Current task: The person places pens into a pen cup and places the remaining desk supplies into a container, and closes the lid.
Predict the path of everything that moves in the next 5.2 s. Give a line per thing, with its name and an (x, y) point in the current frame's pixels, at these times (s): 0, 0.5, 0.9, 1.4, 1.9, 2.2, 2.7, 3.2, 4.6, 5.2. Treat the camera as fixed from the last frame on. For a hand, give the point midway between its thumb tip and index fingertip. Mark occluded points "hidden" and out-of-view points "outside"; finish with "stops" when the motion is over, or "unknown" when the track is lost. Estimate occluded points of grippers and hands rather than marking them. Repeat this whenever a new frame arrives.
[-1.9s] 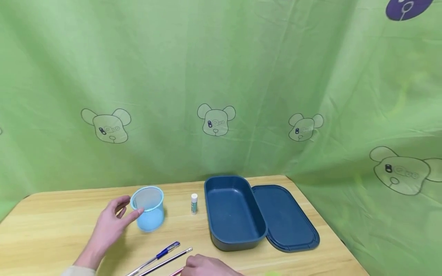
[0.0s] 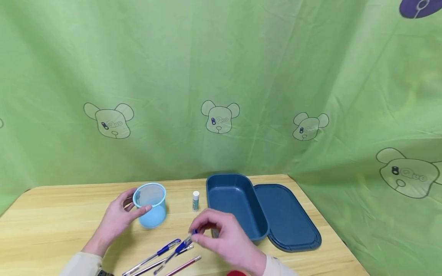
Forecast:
blue gel pen: (176, 252) (185, 211) (182, 190) (176, 178) (163, 193) (160, 201) stops
right hand: (202, 231) (210, 186) (209, 166) (199, 158) (184, 170) (182, 177) (181, 180) (189, 178) (204, 255) (210, 263)

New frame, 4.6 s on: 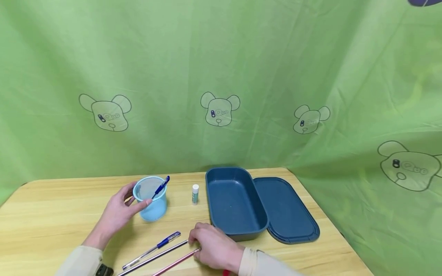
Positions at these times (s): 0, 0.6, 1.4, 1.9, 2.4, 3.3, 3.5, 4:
red pencil with eraser: (171, 265) (171, 270) (168, 268) (173, 254) (182, 245) (186, 205) (184, 192) (180, 175)
right hand: (204, 249) (210, 256) (207, 253) (207, 226) (204, 212) (215, 177) (218, 166) (215, 152)

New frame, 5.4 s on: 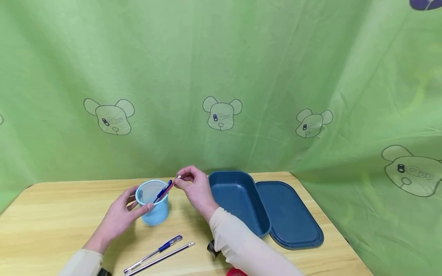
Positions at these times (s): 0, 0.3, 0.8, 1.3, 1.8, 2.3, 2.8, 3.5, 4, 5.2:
dark striped pencil with eraser: (160, 260) (160, 260) (160, 260) (160, 260) (160, 260) (159, 260) (156, 262) (173, 273) (167, 270) (184, 239)
right hand: (189, 177) (188, 177) (192, 181) (195, 210) (198, 234) (197, 244) (204, 248) (205, 255) (200, 252) (210, 204)

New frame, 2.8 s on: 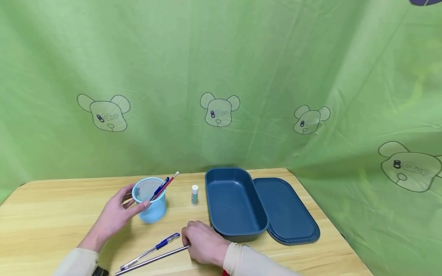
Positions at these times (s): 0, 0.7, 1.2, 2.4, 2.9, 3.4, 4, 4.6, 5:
dark striped pencil with eraser: (154, 260) (171, 270) (165, 268) (182, 237) (183, 224) (186, 203) (179, 180) (170, 183) (165, 190)
right hand: (202, 245) (203, 252) (198, 249) (207, 202) (210, 193) (217, 177) (216, 161) (201, 162) (195, 169)

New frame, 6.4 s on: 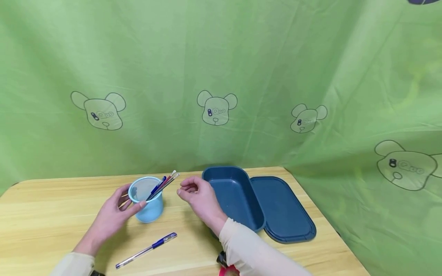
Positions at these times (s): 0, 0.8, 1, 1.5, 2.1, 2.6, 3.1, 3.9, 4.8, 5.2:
blue gel pen: (146, 250) (146, 250) (146, 250) (146, 250) (147, 254) (147, 254) (150, 253) (167, 233) (180, 196) (183, 180)
right hand: (190, 187) (173, 220) (172, 227) (175, 237) (182, 246) (183, 247) (182, 240) (184, 213) (203, 179) (208, 167)

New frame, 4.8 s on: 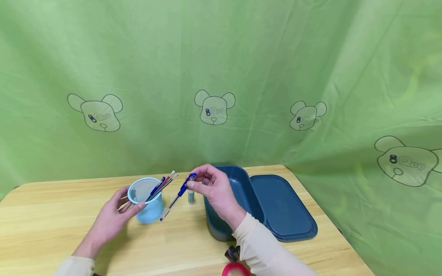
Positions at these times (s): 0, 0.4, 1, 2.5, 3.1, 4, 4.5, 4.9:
blue gel pen: (178, 197) (181, 181) (174, 180) (156, 193) (154, 195) stops
right hand: (201, 179) (206, 167) (201, 167) (179, 183) (175, 188) (192, 181) (232, 178) (258, 179)

